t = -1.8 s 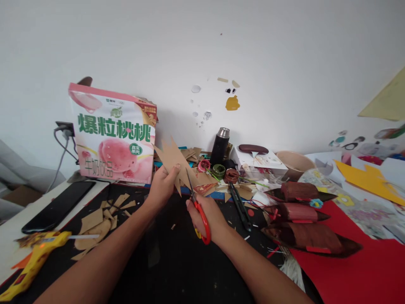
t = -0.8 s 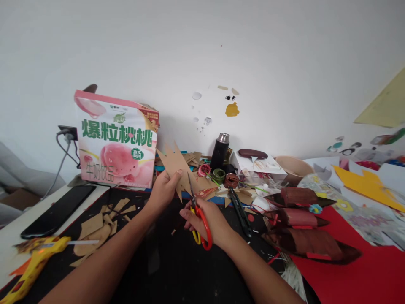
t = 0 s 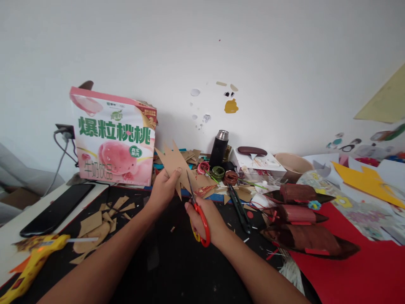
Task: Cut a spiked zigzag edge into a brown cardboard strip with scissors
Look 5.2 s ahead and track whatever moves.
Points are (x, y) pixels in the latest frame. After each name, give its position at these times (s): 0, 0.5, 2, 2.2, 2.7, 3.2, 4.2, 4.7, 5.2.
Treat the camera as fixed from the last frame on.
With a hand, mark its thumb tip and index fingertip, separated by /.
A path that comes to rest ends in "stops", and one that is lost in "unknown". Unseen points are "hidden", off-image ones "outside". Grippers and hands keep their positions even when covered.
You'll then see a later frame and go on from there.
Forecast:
brown zigzag cardboard strip: (175, 165) (152, 156) (192, 172) (182, 162) (192, 168) (190, 166) (173, 159) (194, 173) (208, 167)
red and yellow handled scissors: (196, 210) (193, 212) (207, 197) (207, 196) (200, 206) (201, 207) (197, 197) (205, 194) (216, 188)
left hand: (183, 167)/(182, 171) (153, 153)/(153, 154) (190, 175)/(184, 183) (182, 167)/(175, 176) (188, 174)/(191, 176) (188, 175)/(190, 178) (173, 163)/(172, 166) (191, 177)/(187, 185) (187, 179)/(195, 183)
right hand: (185, 204)/(189, 212) (179, 208)/(182, 212) (195, 187)/(197, 193) (198, 185)/(195, 189) (185, 202)/(187, 200) (187, 199)/(185, 201) (191, 190)/(188, 197) (196, 186)/(199, 193) (207, 180)/(210, 187)

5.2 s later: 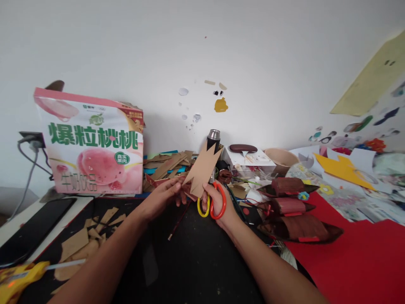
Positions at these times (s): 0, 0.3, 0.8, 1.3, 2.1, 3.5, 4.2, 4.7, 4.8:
brown zigzag cardboard strip: (202, 169) (203, 169) (203, 169) (200, 170) (158, 158) (165, 159) stops
red and yellow handled scissors: (212, 189) (211, 189) (211, 190) (210, 192) (191, 206) (190, 210) stops
left hand: (183, 184)/(191, 186) (193, 194)/(195, 199) (194, 196)/(193, 202) (181, 177)/(185, 187) (158, 164)/(154, 173) (163, 166)/(163, 172) (162, 165)/(163, 171) (161, 165)/(161, 175) (162, 165)/(161, 175)
right hand: (203, 182)/(206, 189) (203, 182)/(206, 188) (202, 182)/(206, 190) (200, 184)/(203, 189) (182, 202)/(179, 203) (176, 210)/(175, 210) stops

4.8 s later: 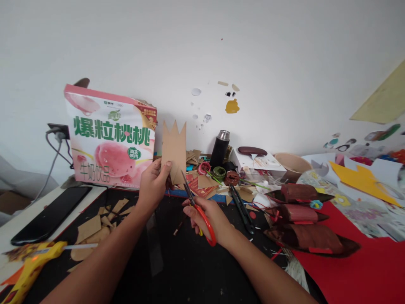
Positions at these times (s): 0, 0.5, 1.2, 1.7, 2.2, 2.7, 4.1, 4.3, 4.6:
right hand: (183, 208)/(182, 207) (183, 208)/(182, 207) (183, 208)/(183, 208) (183, 207)/(186, 212) (186, 206)/(188, 214) (186, 207)/(190, 216) (180, 215)/(185, 211) (181, 214)/(185, 210) (184, 208)/(188, 213)

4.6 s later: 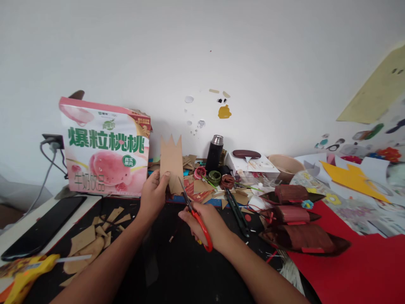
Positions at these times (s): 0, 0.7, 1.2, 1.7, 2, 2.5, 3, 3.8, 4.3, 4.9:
right hand: (179, 214)/(184, 219) (184, 213)/(187, 221) (181, 215)/(186, 222) (175, 221)/(183, 217) (175, 222)/(182, 214) (174, 224)/(181, 214) (174, 225)/(181, 214) (173, 226)/(181, 214) (173, 229)/(181, 213) (173, 226)/(181, 213)

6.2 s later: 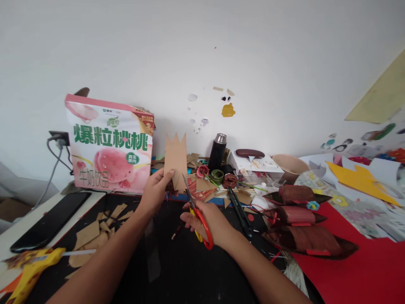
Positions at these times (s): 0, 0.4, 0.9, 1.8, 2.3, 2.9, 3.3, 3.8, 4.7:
right hand: (178, 216)/(183, 211) (179, 216)/(183, 211) (177, 221)/(183, 210) (177, 224)/(181, 208) (177, 221)/(181, 208) (178, 220)/(181, 209) (179, 214)/(181, 210) (181, 211)/(187, 218) unknown

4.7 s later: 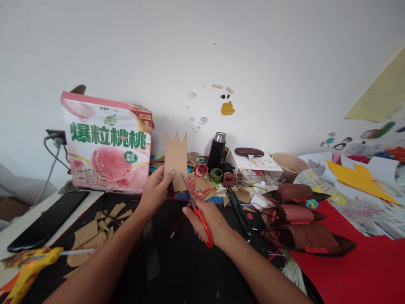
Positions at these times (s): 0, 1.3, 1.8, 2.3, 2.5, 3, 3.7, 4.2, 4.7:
brown zigzag cardboard strip: (176, 161) (179, 163) (179, 164) (179, 165) (179, 165) (179, 164) (179, 164) (182, 166) (182, 166)

